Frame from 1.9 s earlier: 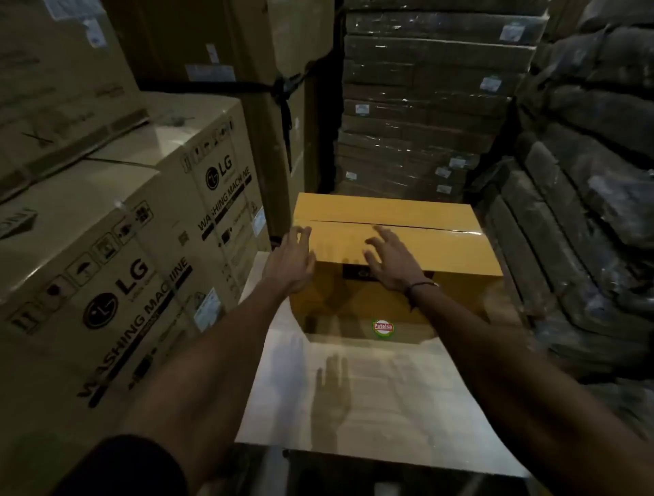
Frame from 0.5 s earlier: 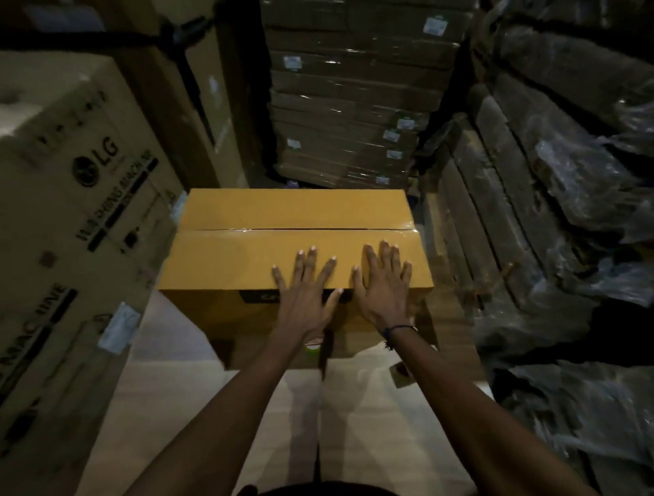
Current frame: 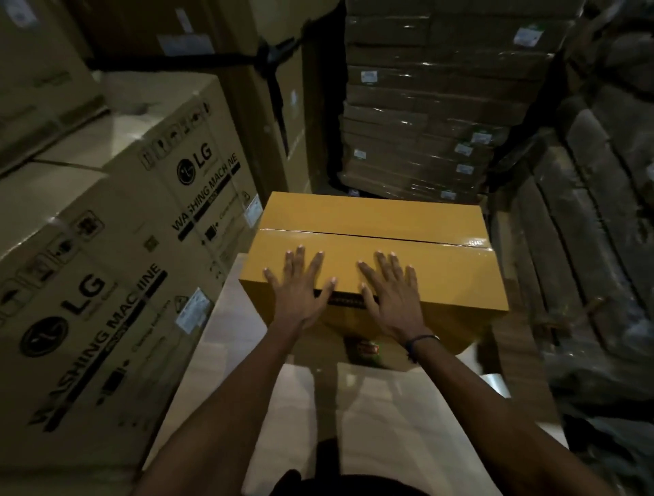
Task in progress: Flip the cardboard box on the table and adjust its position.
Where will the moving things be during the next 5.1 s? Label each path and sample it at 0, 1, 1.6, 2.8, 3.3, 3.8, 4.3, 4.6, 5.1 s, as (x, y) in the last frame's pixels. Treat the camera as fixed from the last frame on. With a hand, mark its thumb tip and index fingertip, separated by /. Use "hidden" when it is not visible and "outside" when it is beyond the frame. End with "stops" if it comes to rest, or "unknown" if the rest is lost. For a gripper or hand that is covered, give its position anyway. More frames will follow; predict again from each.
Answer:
yellow cardboard box: (373, 274) (364, 264) (388, 221) (344, 205) (370, 213) (379, 214) stops
left hand: (331, 279)/(318, 251) (291, 265)/(277, 244) (344, 230)/(333, 212) (265, 135)/(287, 126) (273, 166)/(295, 150) (301, 175)/(301, 158) (319, 191)/(297, 153) (318, 187)/(297, 153) (324, 201)/(300, 157)
right hand: (364, 285)/(364, 260) (457, 261)/(486, 253) (467, 127)/(504, 100) (383, 174)/(436, 135) (388, 196)/(448, 155) (393, 202)/(442, 161) (332, 202)/(355, 159) (336, 203)/(358, 163) (314, 217)/(324, 168)

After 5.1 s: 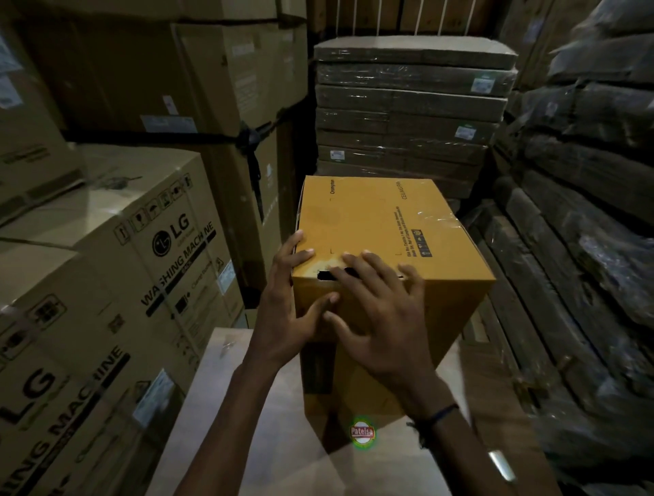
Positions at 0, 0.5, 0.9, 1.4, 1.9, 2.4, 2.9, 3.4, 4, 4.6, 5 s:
left hand: (336, 292)/(312, 250) (331, 293)/(309, 251) (333, 298)/(309, 250) (334, 299)/(308, 249) (331, 299)/(310, 251) (332, 295)/(311, 250) (330, 281)/(314, 252) (329, 283)/(313, 252) (342, 280)/(332, 259) (393, 290)/(383, 262) (507, 382)/(509, 364)
right hand: (329, 310)/(337, 263) (328, 325)/(327, 263) (351, 326)/(359, 262) (343, 322)/(369, 259) (340, 321)/(348, 262) (374, 293)/(386, 259) (384, 292)/(391, 263) (384, 291)/(392, 262) (371, 284)/(373, 260) (433, 299)/(438, 290) (569, 389)/(571, 388)

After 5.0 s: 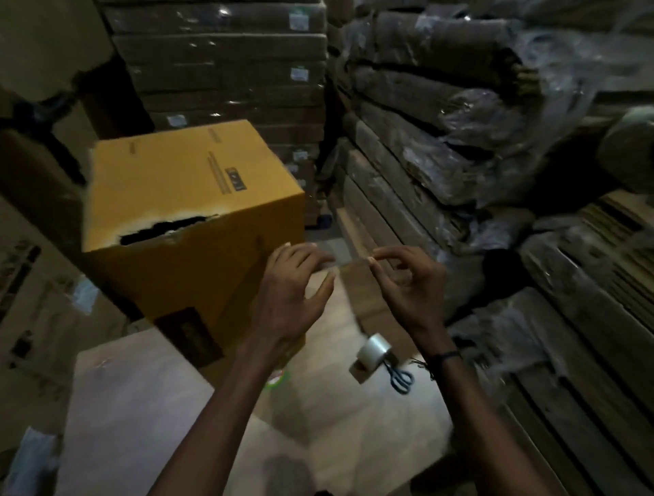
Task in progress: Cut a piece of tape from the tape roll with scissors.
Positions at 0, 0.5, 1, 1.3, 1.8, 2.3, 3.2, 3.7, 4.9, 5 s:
roll of clear tape: (373, 352) (373, 352) (378, 345) (373, 355) (366, 373) (367, 379) (368, 380) (367, 381) (369, 374) (370, 373)
blue-handled scissors: (396, 374) (396, 374) (392, 360) (387, 357) (377, 351) (378, 353) (379, 364) (382, 362) (379, 368) (380, 367)
left hand: (332, 273)/(331, 259) (354, 353)/(359, 341) (393, 343)/(376, 335) (381, 333)/(369, 339) (369, 356)/(364, 349) (369, 376)/(369, 359) (372, 382)/(366, 362) (368, 363)/(370, 361) (371, 380)/(369, 358) (371, 380)/(370, 357)
right hand: (375, 261)/(376, 259) (414, 360)/(413, 347) (388, 372)/(392, 359) (388, 364)/(386, 359) (378, 358)/(373, 350) (377, 362)/(376, 353) (384, 373)/(378, 358) (381, 385)/(371, 354) (370, 389)/(365, 363) (371, 390)/(365, 362)

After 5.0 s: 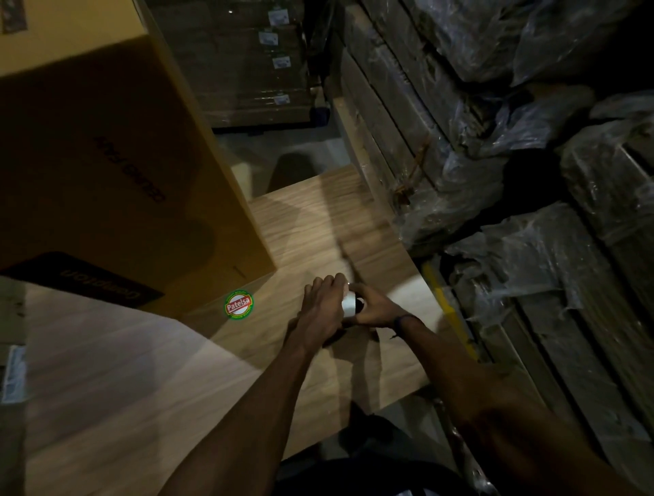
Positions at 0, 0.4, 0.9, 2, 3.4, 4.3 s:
roll of clear tape: (348, 304) (344, 310) (339, 307) (336, 299) (341, 302) (345, 301)
left hand: (345, 317)/(345, 291) (350, 308)/(346, 296) (340, 288)/(339, 290) (328, 256)/(327, 255) (350, 266)/(347, 263) (349, 278)/(347, 277)
right hand: (346, 325)/(344, 294) (337, 331)/(340, 285) (335, 327)/(337, 285) (324, 323)/(326, 281) (330, 307)/(340, 281) (342, 319)/(342, 278)

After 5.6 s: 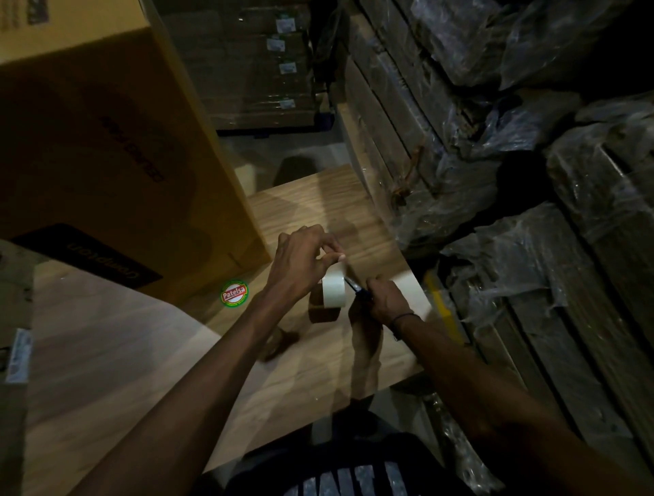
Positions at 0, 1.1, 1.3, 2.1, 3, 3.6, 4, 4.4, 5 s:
roll of clear tape: (333, 288) (335, 292) (335, 292) (329, 297) (327, 295) (325, 296) (325, 296) (336, 279) (342, 263)
blue-handled scissors: (360, 290) (384, 289) (388, 294) (362, 288) (354, 295) (351, 294) (355, 293) (367, 283) (366, 269)
strip of clear tape: hidden hidden hidden hidden hidden (329, 265) (329, 267) (328, 257) (316, 245)
left hand: (343, 254)/(342, 252) (345, 259)/(342, 257) (345, 263)/(341, 259) (336, 266)/(335, 263) (338, 261)/(335, 258) (332, 247)/(330, 243) (322, 248)/(321, 245) (320, 249)/(319, 247) (305, 235)/(304, 234)
right hand: (366, 300)/(372, 295) (385, 307)/(391, 288) (390, 316)/(397, 294) (369, 301)/(362, 278) (363, 304)/(352, 281) (367, 303)/(361, 297) (362, 303)/(360, 300) (360, 291)/(364, 287) (372, 283)/(371, 268)

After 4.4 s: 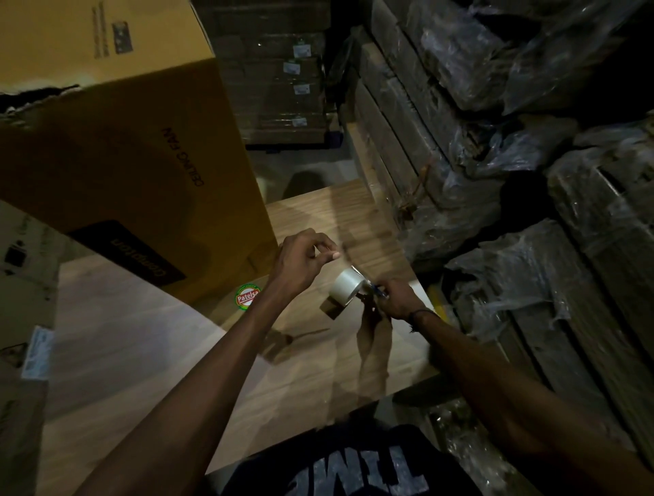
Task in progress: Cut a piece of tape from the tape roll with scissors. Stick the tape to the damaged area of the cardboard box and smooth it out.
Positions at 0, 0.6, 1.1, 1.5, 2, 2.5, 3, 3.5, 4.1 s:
roll of clear tape: (347, 285) (353, 271) (359, 266) stops
strip of clear tape: (343, 262) (333, 250) (323, 239) (315, 223) (283, 201) (157, 154) outside outside outside
left hand: (336, 254)/(335, 252) (323, 241)/(322, 240) (310, 228)/(309, 229) (291, 214)/(290, 214) (234, 187)/(235, 183) (46, 154)/(54, 149) outside outside outside
right hand: (370, 297)/(374, 295) (381, 291)/(380, 276) (380, 289)/(379, 271) (376, 245)/(368, 236) (328, 205)/(322, 196) (241, 142)/(236, 132) (38, 53)/(55, 58) (27, 36)/(46, 42) (67, 45)/(81, 54)

